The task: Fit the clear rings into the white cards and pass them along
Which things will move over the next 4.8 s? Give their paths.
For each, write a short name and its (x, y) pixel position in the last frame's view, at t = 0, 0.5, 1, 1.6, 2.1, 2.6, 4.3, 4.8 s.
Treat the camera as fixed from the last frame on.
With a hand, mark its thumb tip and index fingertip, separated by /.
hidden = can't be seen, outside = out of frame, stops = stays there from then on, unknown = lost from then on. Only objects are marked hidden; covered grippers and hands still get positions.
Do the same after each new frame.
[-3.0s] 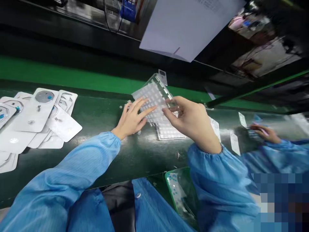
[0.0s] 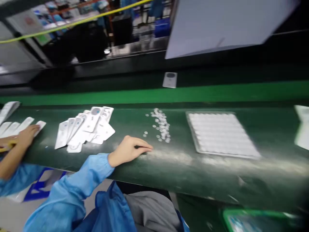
white card with round window: (93, 119) (93, 119) (88, 120) (126, 145) (136, 154) (137, 155) (138, 141) (138, 141)
left hand: (149, 150)/(151, 151) (152, 165)/(157, 168) (95, 115)/(91, 110) (133, 129)/(134, 126) (146, 144)/(144, 145) (144, 147)/(147, 145) unknown

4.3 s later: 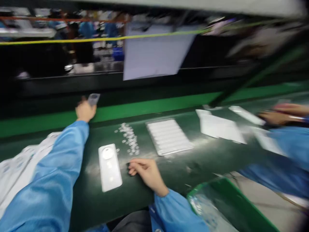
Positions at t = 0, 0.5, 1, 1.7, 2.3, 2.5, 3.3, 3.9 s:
white card with round window: (110, 167) (110, 167) (110, 167) (114, 175) (115, 179) stops
right hand: (130, 164)/(128, 165) (142, 160)/(135, 158) (136, 164)/(135, 163) (122, 168)/(122, 166) (119, 168)/(119, 166) (119, 167)/(118, 166) (118, 168)/(117, 167) (118, 164)/(117, 163)

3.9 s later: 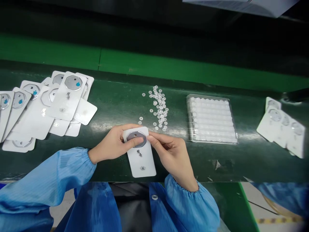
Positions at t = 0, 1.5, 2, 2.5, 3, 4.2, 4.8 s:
white card with round window: (140, 151) (4, 30) stops
white card with round window: (68, 96) (116, 135) (117, 135) (119, 140) (123, 141) (136, 150) (132, 148)
left hand: (143, 140)/(144, 127) (124, 119)/(116, 130) (126, 125)/(123, 132) (125, 127)/(130, 129) (127, 127)/(132, 126) (147, 155)/(153, 149) (149, 155)/(149, 149)
right hand: (146, 136)/(141, 133) (130, 124)/(121, 118) (134, 123)/(127, 122) (154, 123)/(153, 131) unknown

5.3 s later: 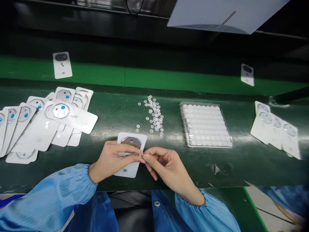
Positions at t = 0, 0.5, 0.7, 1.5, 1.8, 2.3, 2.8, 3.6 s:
white card with round window: (129, 155) (129, 154) (127, 154) (129, 155) (127, 155) (122, 152) (118, 123) (108, 60)
white card with round window: (74, 117) (74, 117) (74, 117) (74, 117) (74, 117) (74, 117) (75, 124) (117, 154)
small clear ring: (141, 155) (139, 142) (138, 144) (137, 144) (136, 143) hidden hidden hidden
left hand: (146, 157)/(143, 155) (135, 147)/(125, 121) (137, 146)/(132, 130) (136, 150)/(128, 120) (136, 150)/(123, 117) (135, 136)/(132, 126) (65, 114)/(54, 106) (122, 136)/(127, 131)
right hand: (143, 154)/(143, 162) (141, 143)/(139, 147) (140, 144)/(138, 149) (139, 144)/(138, 149) (137, 144)/(138, 148) (135, 146)/(129, 137) unknown

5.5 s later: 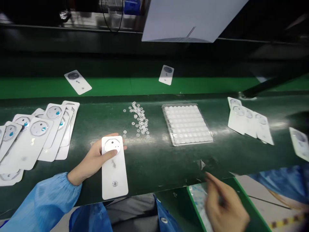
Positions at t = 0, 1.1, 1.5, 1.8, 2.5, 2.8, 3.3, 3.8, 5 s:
white card with round window: (114, 168) (118, 169) (122, 169) (121, 169) (120, 169) (122, 169) (124, 170) (125, 169) (231, 75)
white card with round window: (167, 75) (167, 75) (167, 75) (167, 75) (167, 75) (167, 75) (167, 75) (167, 75) (107, 67)
small clear ring: hidden (134, 160) (127, 159) (128, 158) (127, 154) (122, 155) (121, 153) (120, 154) hidden
left hand: (119, 150)/(117, 135) (127, 161)/(131, 154) (128, 161)/(132, 157) (129, 162)/(130, 160) (122, 159)/(125, 155) (121, 161)/(118, 141) (122, 157)/(112, 129) (120, 154)/(112, 129) (122, 67)/(118, 68)

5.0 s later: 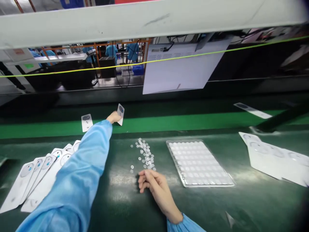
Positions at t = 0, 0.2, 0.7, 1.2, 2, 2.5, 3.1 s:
white card with round window: (120, 114) (133, 163) (117, 198) (119, 202) (121, 206) (122, 202) (123, 200)
left hand: (130, 115)/(128, 115) (132, 161)/(134, 155) (123, 178)/(125, 178) (128, 188)/(129, 185) (127, 194)/(132, 177) (128, 188)/(130, 172) (127, 186)/(118, 161)
right hand: (145, 170)/(138, 175) (138, 171)/(133, 166) (134, 190)/(133, 188) (132, 191)/(126, 187) (135, 181)/(136, 188) unknown

